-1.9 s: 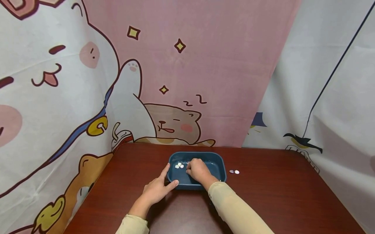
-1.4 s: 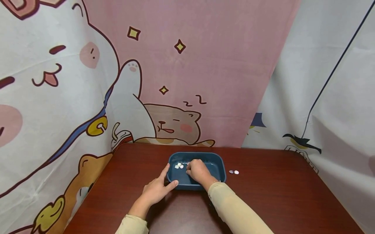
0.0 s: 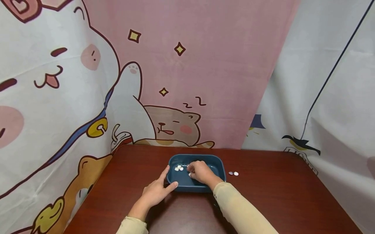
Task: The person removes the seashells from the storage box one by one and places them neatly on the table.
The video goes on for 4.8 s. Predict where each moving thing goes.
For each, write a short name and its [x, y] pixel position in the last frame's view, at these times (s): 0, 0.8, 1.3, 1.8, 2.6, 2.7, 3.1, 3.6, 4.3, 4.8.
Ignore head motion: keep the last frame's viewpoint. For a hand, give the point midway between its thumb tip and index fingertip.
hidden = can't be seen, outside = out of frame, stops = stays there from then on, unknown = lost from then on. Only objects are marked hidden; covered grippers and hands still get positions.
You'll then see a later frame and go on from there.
white seashell with pinkish center: [190, 174] [216, 157] [246, 164] [257, 173] [270, 177] [272, 177] [264, 178] [242, 175] stops
right hand: [192, 173] [220, 156] [250, 164] [262, 173] [275, 177] [277, 177] [269, 179] [246, 175] stops

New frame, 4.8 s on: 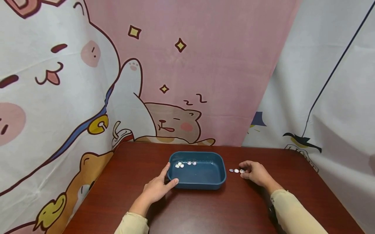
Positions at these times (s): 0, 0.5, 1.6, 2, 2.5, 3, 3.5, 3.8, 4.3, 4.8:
white and lilac seashell: [194, 163] [194, 163] [195, 164] [195, 165] hidden hidden hidden hidden [213, 158] [255, 173]
right hand: [245, 171] [211, 160] [197, 168] [197, 169] [198, 170] [199, 171] [199, 171] [201, 170] [218, 156] [258, 168]

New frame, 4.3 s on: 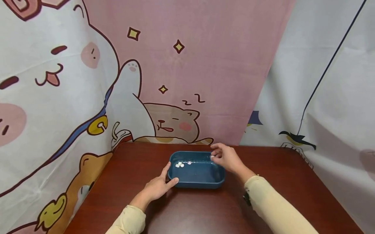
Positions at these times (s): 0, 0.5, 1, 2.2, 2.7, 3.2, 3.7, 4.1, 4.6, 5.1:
white and lilac seashell: [212, 157] [252, 171] [247, 169] stops
right hand: [217, 155] [256, 166] [250, 165] [228, 154] [193, 167] [191, 167] [194, 170] [193, 167] stops

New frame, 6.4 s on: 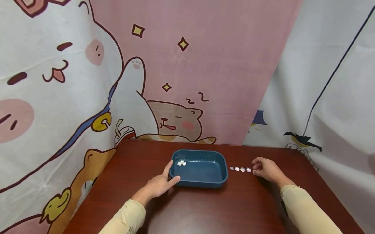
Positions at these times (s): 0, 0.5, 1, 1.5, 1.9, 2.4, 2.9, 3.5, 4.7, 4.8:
small round white seashell: [184, 164] [184, 164] [184, 164] [184, 164] [184, 164] [185, 166] [189, 168] [199, 156] [257, 168] [257, 168]
right hand: [258, 169] [256, 168] [258, 161] [214, 150] [186, 166] [189, 167] [191, 169] [205, 155] [261, 167] [261, 167]

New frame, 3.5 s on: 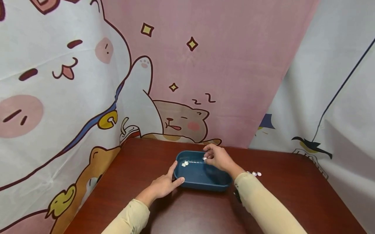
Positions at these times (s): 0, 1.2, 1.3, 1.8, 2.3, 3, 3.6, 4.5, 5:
small round white seashell: [204, 158] [264, 172] stops
right hand: [210, 157] [268, 172] [268, 172] [268, 172] [269, 172] [269, 173] [238, 154] [186, 165] [195, 166]

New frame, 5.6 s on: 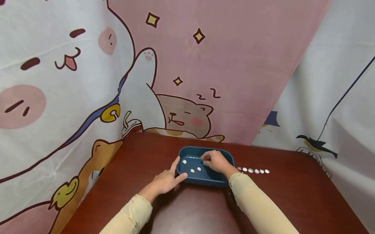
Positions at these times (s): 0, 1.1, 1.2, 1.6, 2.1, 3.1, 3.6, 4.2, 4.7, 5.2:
small off-white seashell: [199, 169] [204, 164] [203, 164] [203, 164] [203, 164] [250, 169] [274, 172] stops

